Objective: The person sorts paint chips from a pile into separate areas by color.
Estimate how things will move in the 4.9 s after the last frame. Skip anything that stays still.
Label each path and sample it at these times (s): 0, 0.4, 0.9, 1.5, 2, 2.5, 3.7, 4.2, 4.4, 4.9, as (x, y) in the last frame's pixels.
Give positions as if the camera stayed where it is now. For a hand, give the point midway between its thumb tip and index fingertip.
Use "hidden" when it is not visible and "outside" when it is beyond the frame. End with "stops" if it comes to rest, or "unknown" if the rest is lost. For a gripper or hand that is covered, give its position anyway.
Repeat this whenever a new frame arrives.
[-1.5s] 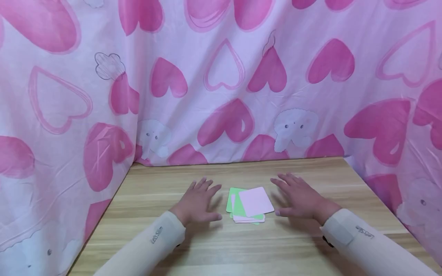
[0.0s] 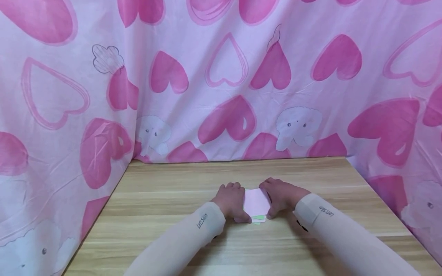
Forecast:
pink paint chip: (256, 202) (253, 197) (230, 193) (203, 203) (192, 207) stops
left hand: (247, 210) (246, 204) (223, 197) (197, 208) (186, 213) (186, 214) (242, 205) stops
right hand: (265, 206) (262, 200) (238, 195) (212, 207) (200, 212) (200, 211) (260, 206) stops

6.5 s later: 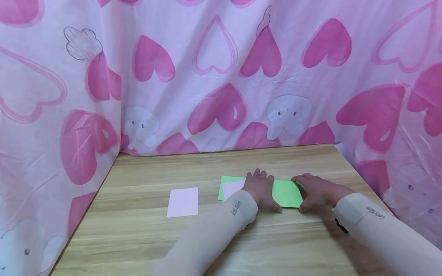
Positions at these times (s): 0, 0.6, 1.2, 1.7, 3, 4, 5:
green paint chip: (286, 194) (292, 193) (292, 193) (295, 190) stops
left hand: (278, 196) (285, 198) (285, 198) (275, 192) (230, 198) (231, 197) (229, 194)
right hand: (297, 197) (303, 198) (304, 197) (298, 195) (247, 197) (248, 197) (246, 194)

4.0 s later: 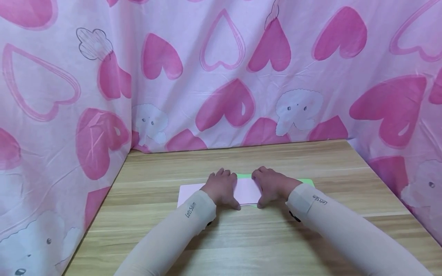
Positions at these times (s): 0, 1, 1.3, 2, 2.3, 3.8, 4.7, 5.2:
pink paint chip: (247, 191) (245, 189) (241, 188) (226, 189) (219, 192) (187, 197) (189, 197) (197, 193)
left hand: (239, 194) (237, 191) (233, 191) (217, 193) (209, 194) (181, 202) (182, 202) (194, 194)
right hand: (257, 194) (254, 190) (250, 191) (235, 191) (227, 192) (200, 201) (201, 199) (217, 181)

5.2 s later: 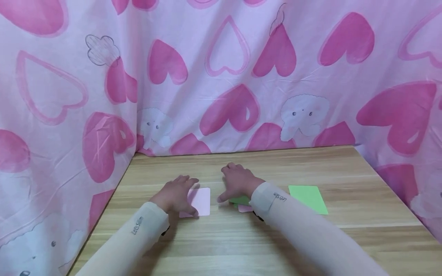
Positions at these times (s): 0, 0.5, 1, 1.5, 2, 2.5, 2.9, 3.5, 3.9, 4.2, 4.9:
green paint chip: (242, 199) (242, 199) (242, 199) (249, 192) (249, 191) (251, 190) (263, 192) (290, 195) (304, 196) (313, 197) (314, 197)
right hand: (220, 186) (243, 180) (255, 189) (256, 195) (255, 196) (258, 195) (270, 196) (297, 198) (311, 201) (319, 202) (320, 202)

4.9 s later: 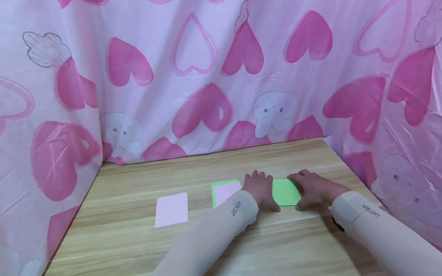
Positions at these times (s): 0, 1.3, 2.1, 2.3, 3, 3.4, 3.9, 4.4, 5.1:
green paint chip: (285, 192) (260, 195) stops
pink paint chip: (227, 193) (227, 193) (222, 198) (222, 197) (197, 198) (176, 206) (157, 212) (157, 210) (162, 208)
left hand: (277, 197) (222, 189) (221, 200) (221, 200) (198, 203) (179, 209) (162, 214) (160, 213) (168, 210)
right hand: (294, 195) (238, 193) (238, 199) (236, 197) (214, 198) (195, 205) (178, 211) (176, 212) (184, 203)

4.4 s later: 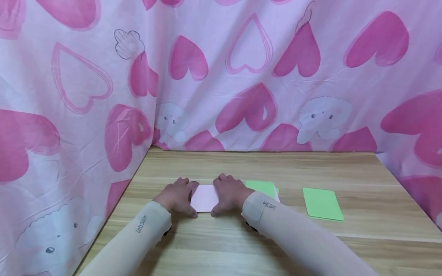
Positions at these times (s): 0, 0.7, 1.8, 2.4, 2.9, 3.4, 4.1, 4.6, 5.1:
green paint chip: (261, 190) (261, 190) (262, 194) (261, 194) (270, 193) (298, 197) (326, 203) stops
left hand: (198, 201) (205, 199) (252, 196) (252, 197) (259, 195) (287, 199) (314, 205) stops
right hand: (213, 202) (220, 196) (271, 197) (271, 197) (280, 195) (307, 200) (336, 208) stops

